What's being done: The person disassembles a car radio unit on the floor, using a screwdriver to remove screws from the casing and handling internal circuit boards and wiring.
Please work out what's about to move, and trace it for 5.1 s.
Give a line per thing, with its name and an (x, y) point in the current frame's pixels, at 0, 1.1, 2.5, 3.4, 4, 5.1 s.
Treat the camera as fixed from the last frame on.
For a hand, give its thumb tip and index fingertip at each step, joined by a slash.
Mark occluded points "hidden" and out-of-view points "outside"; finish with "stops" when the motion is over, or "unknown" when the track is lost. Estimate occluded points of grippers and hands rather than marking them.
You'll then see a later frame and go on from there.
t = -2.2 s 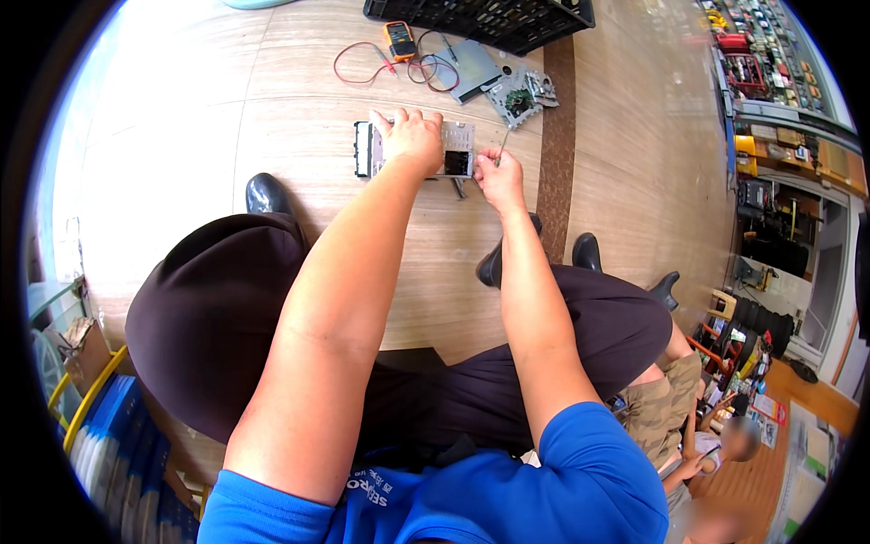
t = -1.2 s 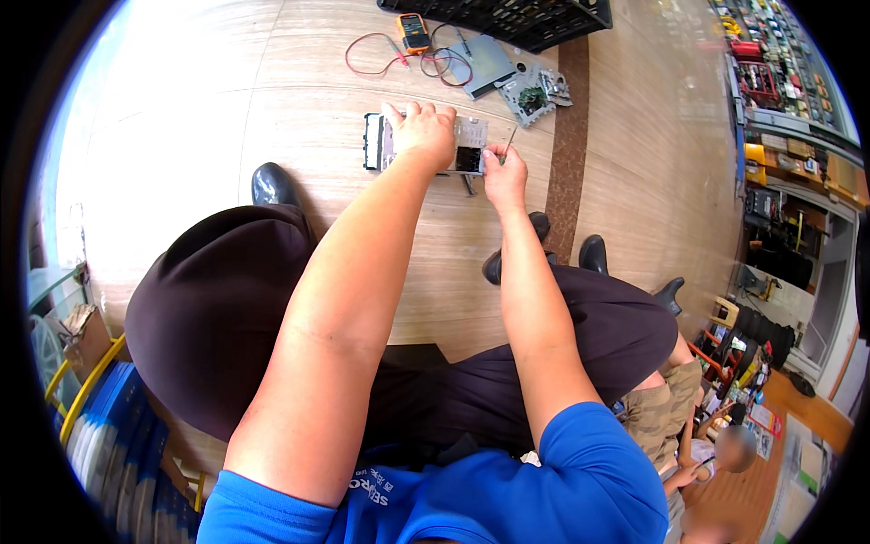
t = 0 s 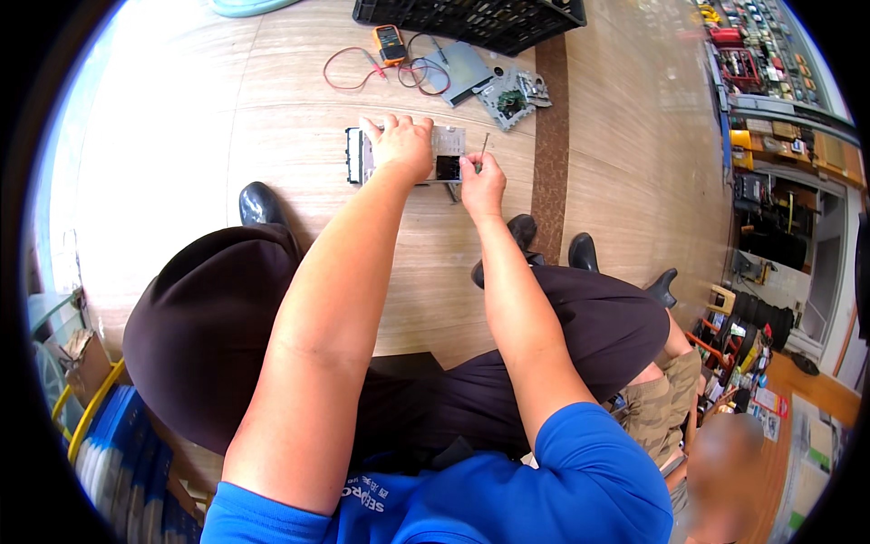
left hand: (418, 153)/(424, 126) (424, 164)/(425, 124) (457, 166)/(437, 118) stops
right hand: (463, 157)/(468, 159) (465, 159)/(470, 163) (498, 183)/(496, 171) (498, 173)/(491, 165) (497, 173)/(489, 167) (486, 168)/(485, 157)

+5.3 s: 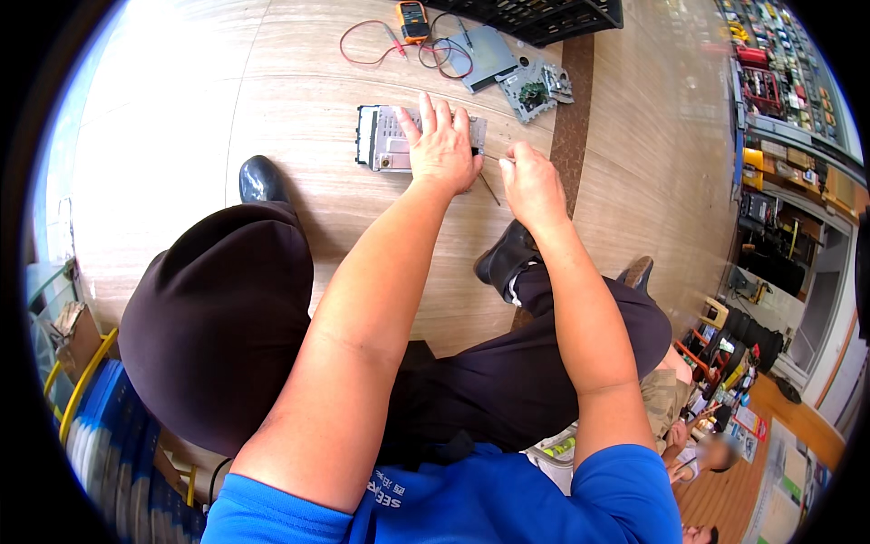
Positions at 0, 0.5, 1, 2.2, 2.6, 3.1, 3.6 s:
small green-handled screwdriver: (503, 160) (499, 161) (501, 161) (528, 177) (479, 185) (443, 148) (444, 145)
right hand: (506, 164)/(512, 153) (501, 167)/(506, 160) (505, 165)/(510, 160) (530, 183)/(531, 178) (481, 190)/(482, 186) (454, 150)/(448, 148) (452, 152)/(446, 153)

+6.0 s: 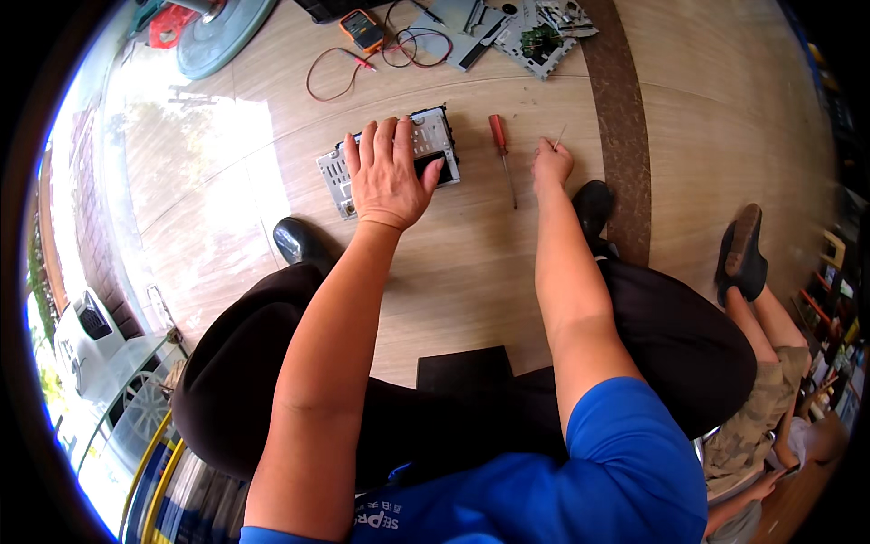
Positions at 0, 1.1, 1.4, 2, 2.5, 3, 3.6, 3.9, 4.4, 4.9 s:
small green-handled screwdriver: (559, 140) (528, 100) (521, 105) (497, 126) (498, 123) (496, 122) (502, 124) (502, 126) (506, 124) (518, 131)
red-handled screwdriver: (503, 152) (503, 152) (494, 159) (427, 214) stops
right hand: (540, 135)/(537, 139) (520, 104)/(521, 104) (495, 110)/(497, 113) (476, 145)/(478, 139) (474, 140)/(478, 140) (469, 139)/(478, 138) (473, 136)/(481, 132) (473, 137)/(480, 132) (486, 136)/(488, 136) (513, 148)/(516, 129)

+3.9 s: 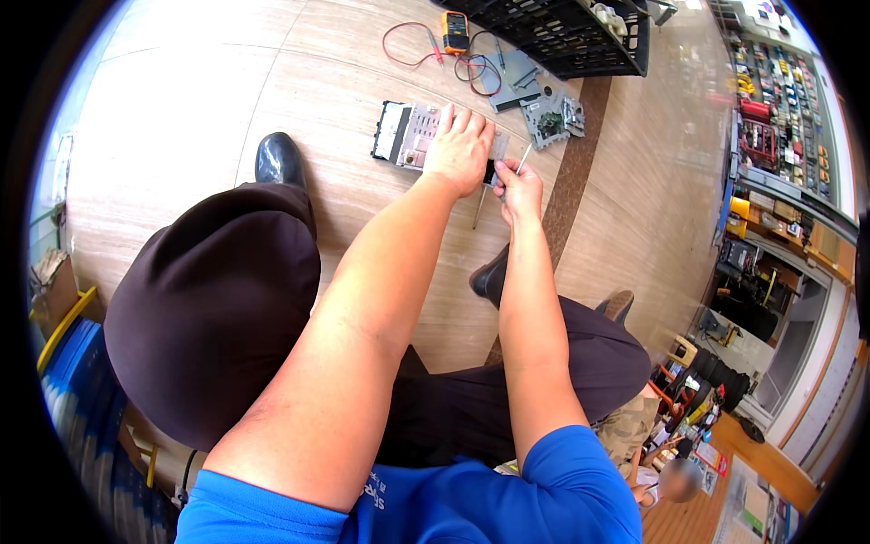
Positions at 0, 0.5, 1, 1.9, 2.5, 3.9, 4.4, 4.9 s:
small green-handled screwdriver: (521, 166) (525, 167) (538, 175) (529, 179) (527, 178) (518, 174) stops
left hand: (480, 154)/(489, 121) (478, 154)/(489, 121) (484, 156)/(489, 123) (490, 167)/(488, 121) (492, 167)/(487, 122) unknown
right hand: (495, 162)/(501, 161) (506, 167)/(505, 167) (530, 184)/(535, 174) (536, 188)/(537, 174) (533, 186)/(534, 172) (524, 180)/(525, 167) (526, 176)/(532, 153) (525, 177)/(532, 156)

